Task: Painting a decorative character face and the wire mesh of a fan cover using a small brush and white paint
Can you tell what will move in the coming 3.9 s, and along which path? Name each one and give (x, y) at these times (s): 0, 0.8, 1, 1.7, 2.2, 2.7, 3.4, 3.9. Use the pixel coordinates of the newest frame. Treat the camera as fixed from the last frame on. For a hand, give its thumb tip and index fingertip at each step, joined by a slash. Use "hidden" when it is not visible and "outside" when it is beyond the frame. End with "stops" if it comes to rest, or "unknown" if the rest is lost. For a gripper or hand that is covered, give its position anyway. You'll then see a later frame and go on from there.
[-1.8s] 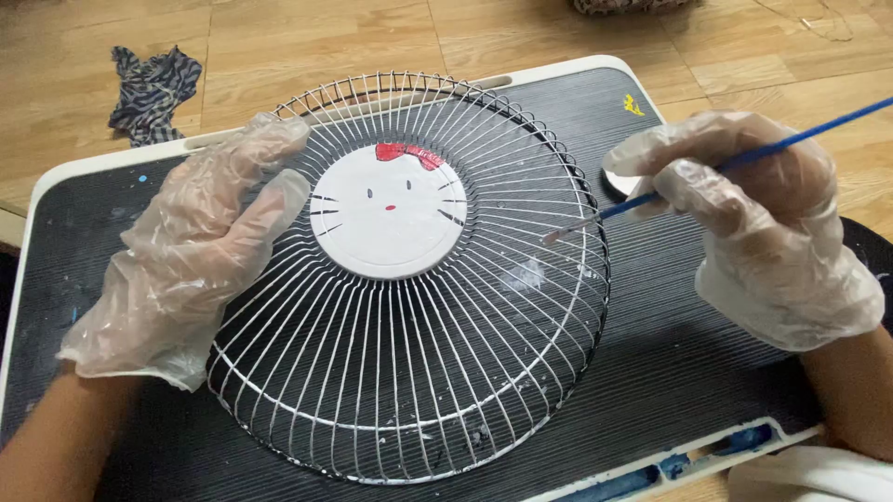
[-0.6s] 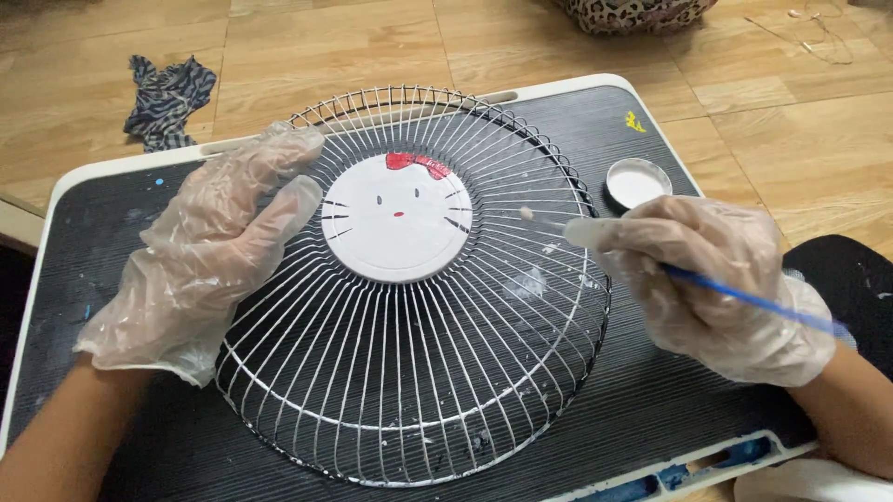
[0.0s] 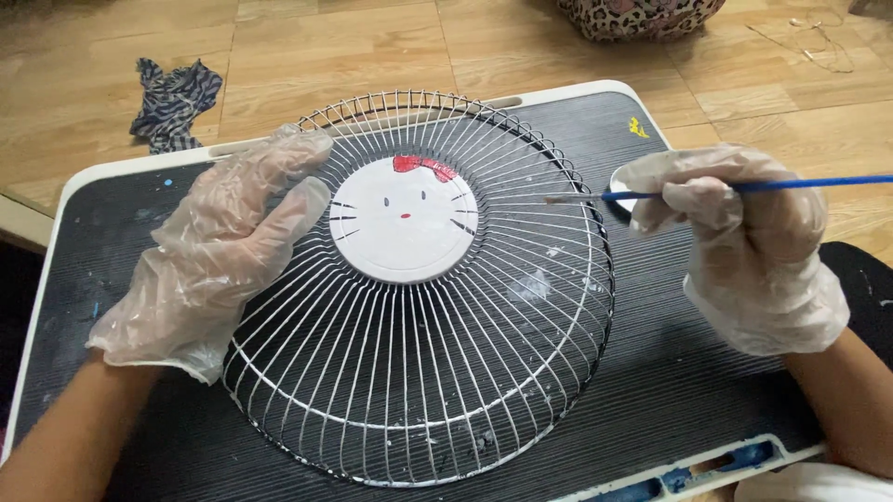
blue-handled paintbrush: (719, 188) (696, 181) (698, 183) (723, 184) (668, 200) (710, 184) (718, 171) (673, 168)
right hand: (680, 199)/(668, 187) (643, 191)/(644, 173) (640, 187)/(644, 169) (661, 178)/(665, 180) (635, 185)/(629, 173) (648, 183)/(649, 178) (670, 173)/(673, 156) (632, 169)/(634, 161)

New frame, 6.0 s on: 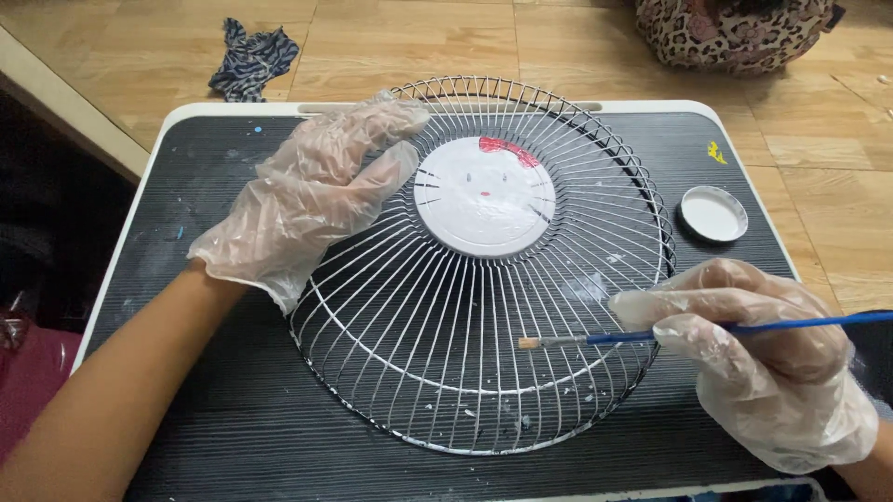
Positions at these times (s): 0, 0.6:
blue-handled paintbrush: (712, 330) (715, 308)
right hand: (690, 339)/(659, 326) (692, 309)/(653, 317)

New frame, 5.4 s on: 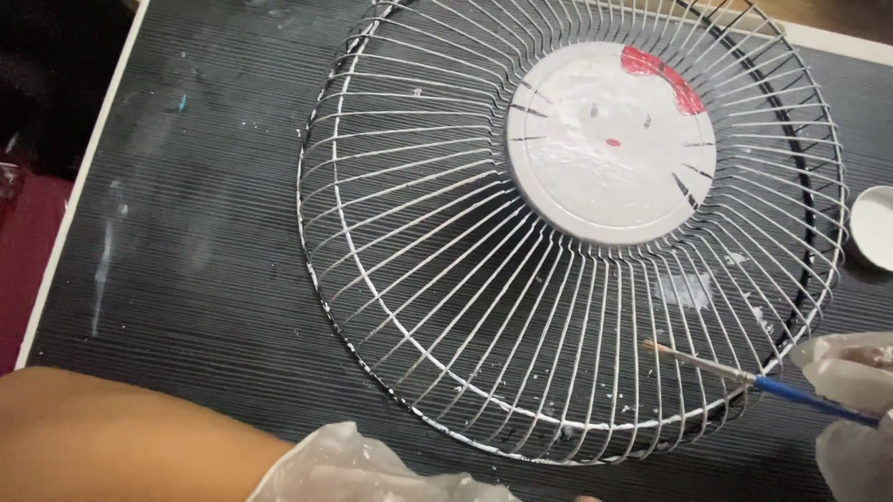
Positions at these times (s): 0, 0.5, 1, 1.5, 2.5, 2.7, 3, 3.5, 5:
blue-handled paintbrush: hidden hidden hidden (883, 384) outside outside outside outside outside

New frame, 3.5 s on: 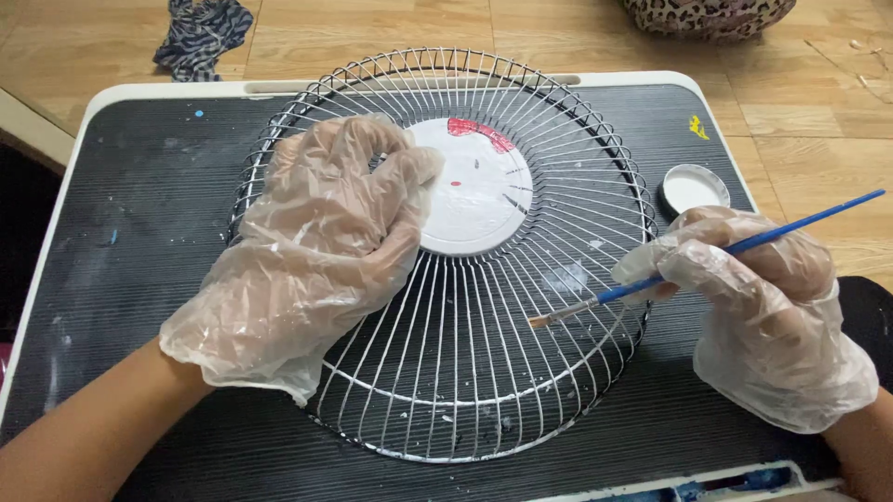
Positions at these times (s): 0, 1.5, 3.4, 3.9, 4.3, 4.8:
blue-handled paintbrush: (712, 255) (691, 272) (725, 379) (727, 362) (739, 354) (734, 305)
right hand: (712, 279)/(682, 265) (671, 282)/(643, 292) (687, 349)/(682, 362) (724, 315)/(714, 336) (750, 320)/(727, 330) (675, 306)/(677, 313)

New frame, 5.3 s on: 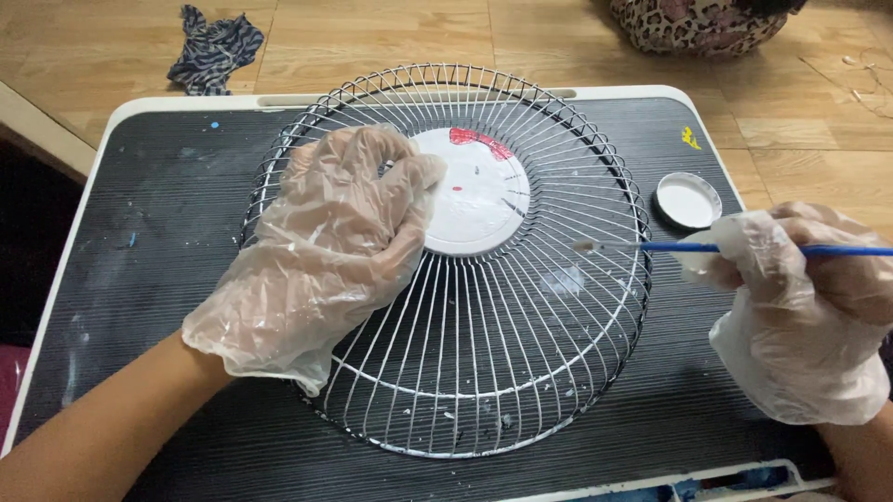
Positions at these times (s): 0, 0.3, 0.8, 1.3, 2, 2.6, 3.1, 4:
blue-handled paintbrush: (746, 248) (710, 351) (691, 382) (680, 290) (678, 331) (675, 305) (669, 287) (671, 300)
right hand: (721, 241)/(735, 246) (673, 327)/(666, 322) (671, 369)/(661, 389) (660, 316)/(643, 300) (663, 340)/(639, 330) (639, 300)/(610, 322) (670, 269)/(623, 311) (660, 304)/(627, 319)

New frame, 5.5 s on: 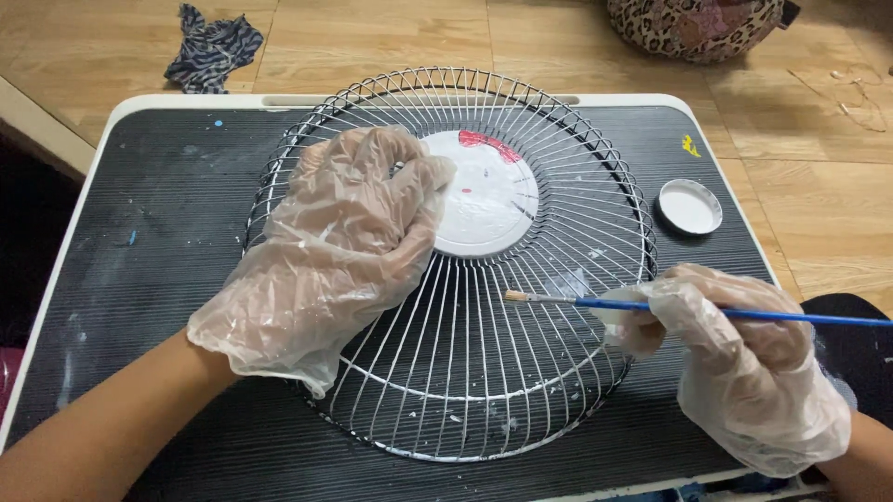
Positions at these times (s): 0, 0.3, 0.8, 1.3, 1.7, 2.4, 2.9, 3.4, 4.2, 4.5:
blue-handled paintbrush: (700, 310) (716, 302) (747, 256) (764, 242) (793, 245) (718, 274) (704, 282) (701, 287) (737, 275) (762, 267)
right hand: (687, 344)/(639, 301) (676, 299)/(654, 327) (750, 283)/(743, 327) (734, 223)/(694, 251) (729, 226)/(730, 210) (765, 212)/(718, 234) (663, 274)/(664, 281) (634, 290)/(681, 311) (668, 299)/(696, 328) (705, 295)/(678, 274)

